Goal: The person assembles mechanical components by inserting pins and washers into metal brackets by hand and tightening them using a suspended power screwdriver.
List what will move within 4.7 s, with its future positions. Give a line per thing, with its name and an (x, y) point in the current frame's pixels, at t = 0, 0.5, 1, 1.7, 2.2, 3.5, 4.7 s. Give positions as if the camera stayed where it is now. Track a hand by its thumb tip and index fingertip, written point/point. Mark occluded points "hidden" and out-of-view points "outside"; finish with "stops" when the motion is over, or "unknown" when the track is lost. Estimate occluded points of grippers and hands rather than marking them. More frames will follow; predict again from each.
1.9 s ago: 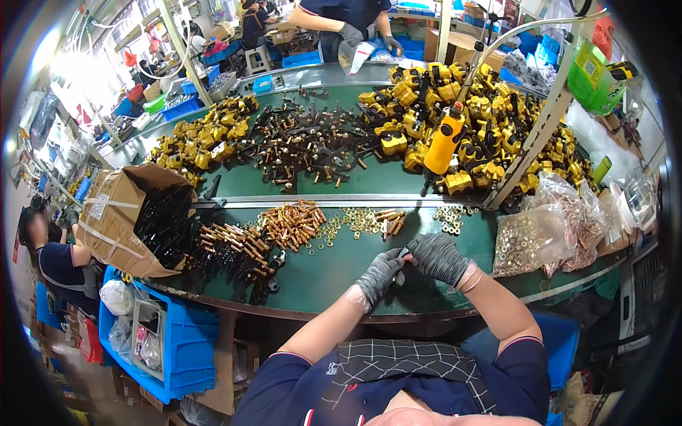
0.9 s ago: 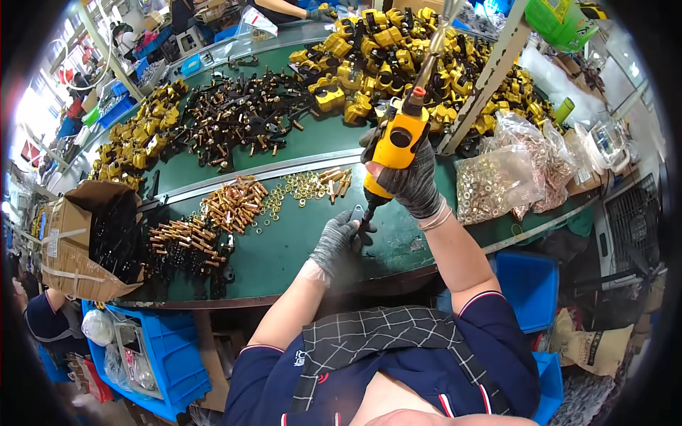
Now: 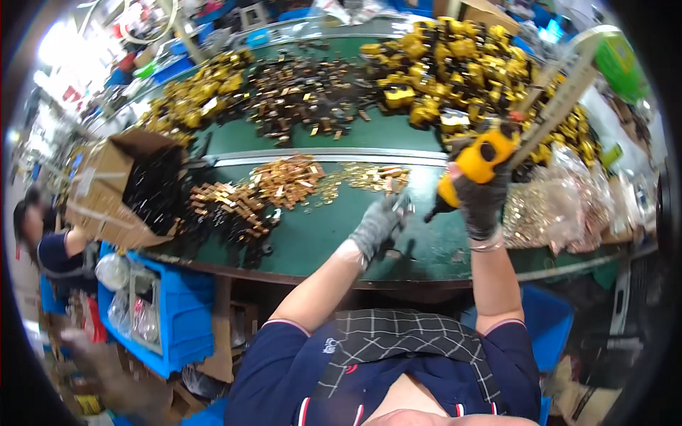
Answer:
yellow power screwdriver: (476, 165) (482, 132) (493, 118) (493, 118) (493, 118) (493, 118) (469, 161)
black metal bracket: hidden hidden (325, 200) (397, 214) (400, 213) (402, 214) (404, 217)
copper-colored threaded pin: hidden (401, 182) (403, 191) (409, 213) (406, 209) hidden hidden
left hand: (402, 212)/(402, 198) (276, 218)/(269, 219) (314, 198)/(330, 192) (390, 220)/(405, 212) (397, 211)/(406, 206) (403, 222)/(411, 218) (405, 223)/(412, 219)
right hand: (453, 166)/(475, 142) (460, 151)/(485, 136) (406, 192)/(410, 187) (414, 217)/(411, 218) (463, 196)/(470, 193) (411, 223)/(416, 217) (435, 171)/(452, 133)

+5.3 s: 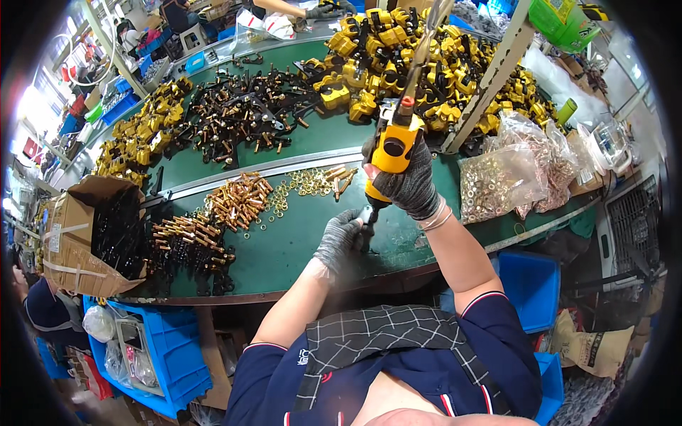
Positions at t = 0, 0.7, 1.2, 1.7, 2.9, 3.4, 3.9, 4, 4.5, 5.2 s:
yellow power screwdriver: (393, 150) (386, 116) (355, 122) (348, 165) (427, 99) stops
black metal bracket: hidden hidden hidden hidden (230, 253) (232, 228) (337, 205) (349, 208) (358, 218) (365, 224)
copper-colored threaded pin: hidden hidden hidden hidden hidden hidden (368, 201) (369, 207) (366, 220) (373, 222)
left hand: (361, 220)/(368, 214) (396, 152)/(365, 114) (361, 157)/(324, 128) (338, 200)/(342, 147) (236, 258)/(229, 252) (228, 226)/(227, 217) (328, 217)/(334, 200) (341, 217)/(348, 198) (351, 224)/(366, 213) (355, 230)/(373, 220)
right hand: (367, 169)/(381, 132) (428, 119)/(440, 87) (440, 50)/(437, 41) (472, 58)/(463, 53) (419, 115)/(436, 97) (374, 187)/(369, 182) (373, 200)/(372, 199) (379, 204)/(372, 206) (372, 220)/(369, 225) (377, 231)/(378, 220)

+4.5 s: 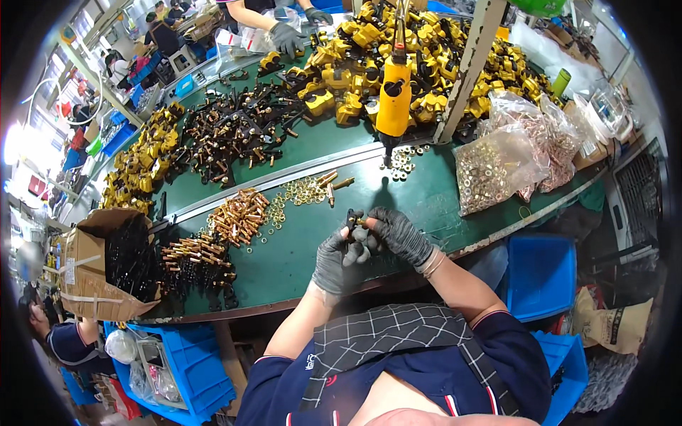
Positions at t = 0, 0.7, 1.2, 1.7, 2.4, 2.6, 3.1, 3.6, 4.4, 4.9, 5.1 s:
yellow power screwdriver: (394, 99) (394, 99) (394, 99) (394, 99) (394, 99) (394, 99) (377, 118) (375, 143) (375, 146) (388, 143) (389, 128)
black metal bracket: (353, 222) (360, 226) (361, 213) (363, 208) (363, 210) (364, 209) (365, 209) (365, 210) (367, 209) (347, 187) hidden
small metal nut: hidden hidden (402, 184) (371, 204) (373, 206) (373, 207) (374, 208) hidden hidden hidden hidden
left hand: (346, 228)/(361, 215) (350, 234)/(368, 221) (363, 216)/(371, 209) (366, 215)/(372, 206) (366, 214)/(371, 208) (367, 213)/(371, 206) (365, 214)/(372, 206) (366, 212)/(373, 208) (369, 213)/(375, 210) (354, 193)/(344, 176) (300, 180)/(265, 148)
right hand: (367, 221)/(366, 227) (374, 232)/(374, 221) (405, 184)/(408, 176) (373, 208)/(368, 203) (373, 211)/(377, 206) (374, 209)/(380, 205) (369, 141)/(377, 108) (367, 169)/(376, 129) (367, 172)/(374, 136) (397, 153)/(410, 128) (396, 139)/(413, 117)

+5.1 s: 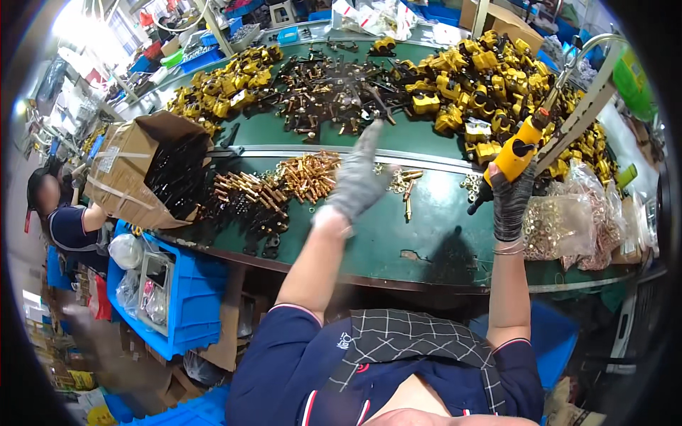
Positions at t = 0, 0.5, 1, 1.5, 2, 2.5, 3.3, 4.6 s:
yellow power screwdriver: (515, 155) (521, 114) (521, 114) (521, 114) (521, 114) (521, 114) (521, 114) (492, 162)
black metal bracket: hidden (294, 210) (422, 205) (427, 217) (425, 210) (434, 212) stops
copper-colored threaded pin: (408, 210) (405, 210) (437, 216) (438, 221) (431, 211) (439, 215) hidden hidden
small metal nut: hidden hidden hidden hidden (462, 205) (449, 214) hidden hidden
left hand: (395, 164)/(376, 120) (296, 214)/(293, 212) (401, 210)/(409, 204) (423, 218)/(436, 213) (424, 211)/(433, 208) (434, 216)/(439, 212) stops
right hand: (494, 165)/(514, 153) (405, 205)/(414, 200) (443, 217)/(448, 219) (443, 223)/(439, 225) (461, 207)/(468, 211) (455, 216)/(455, 213) (442, 218)/(445, 213) (461, 180)/(474, 155)

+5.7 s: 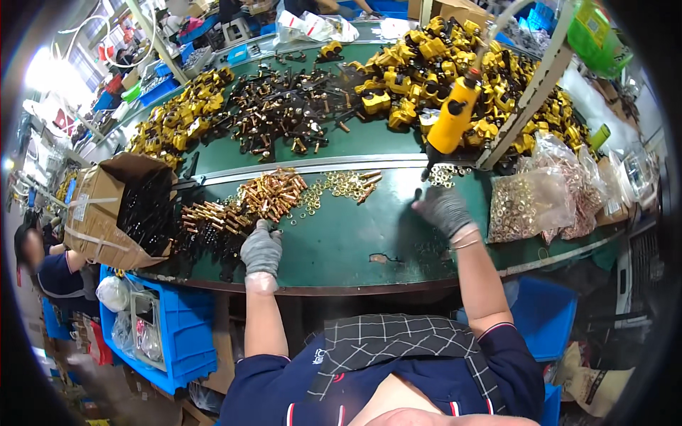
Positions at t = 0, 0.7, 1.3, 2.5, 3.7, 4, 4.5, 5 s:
yellow power screwdriver: (454, 116) (454, 116) (454, 116) (454, 116) (454, 116) (433, 89) (446, 146) (440, 158)
black metal bracket: (269, 226) (357, 208) (388, 219) (402, 214) stops
copper-colored threaded pin: (365, 196) (385, 209) (394, 221) hidden hidden hidden hidden hidden
left hand: (276, 231)/(267, 229) (336, 213)/(352, 209) (379, 223)/(395, 215) (399, 218)/(404, 211) (400, 220)/(407, 215) stops
right hand: (422, 199)/(428, 191) (390, 217)/(386, 208) (397, 226)/(392, 221) (416, 215)/(413, 213) (409, 206)/(415, 203) (418, 106)/(434, 85) (425, 167)/(428, 149) (418, 177)/(422, 159)

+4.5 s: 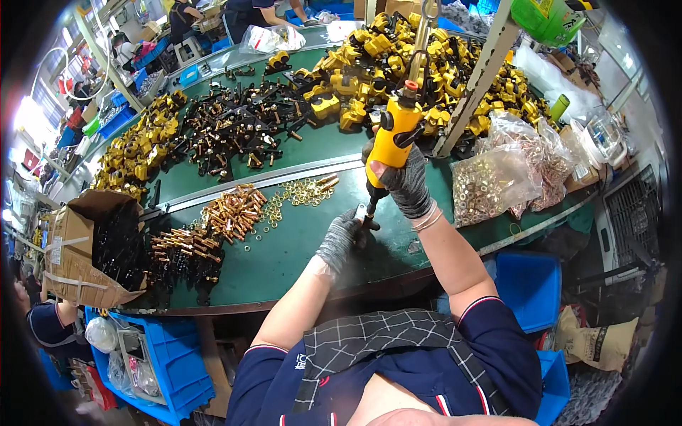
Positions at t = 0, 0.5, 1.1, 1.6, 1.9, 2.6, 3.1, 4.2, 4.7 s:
yellow power screwdriver: (393, 140) (387, 152) (401, 129) (399, 108) stops
black metal bracket: (361, 214) (361, 214) (354, 172) (354, 172) (360, 160) hidden hidden hidden hidden
black metal bracket: hidden hidden hidden hidden (207, 241) (299, 209) (338, 216) (352, 214) (354, 214)
copper-colored threaded pin: hidden hidden hidden hidden hidden (332, 188) (354, 217) (362, 216) hidden
left hand: (362, 217)/(368, 213) (363, 217)/(369, 214) (294, 166)/(267, 140) (216, 243)/(212, 242) (208, 234)/(207, 230) (279, 228)/(291, 220) (336, 222)/(346, 210) (353, 219)/(359, 211) (357, 221)/(363, 215)
right hand: (374, 163)/(375, 145) (368, 174)/(370, 156) (390, 145)/(402, 129) (360, 181)/(363, 164) (357, 165)/(361, 161) (342, 187)/(342, 181) (363, 219)/(360, 220) (366, 213)/(365, 211) (364, 218)/(367, 209)

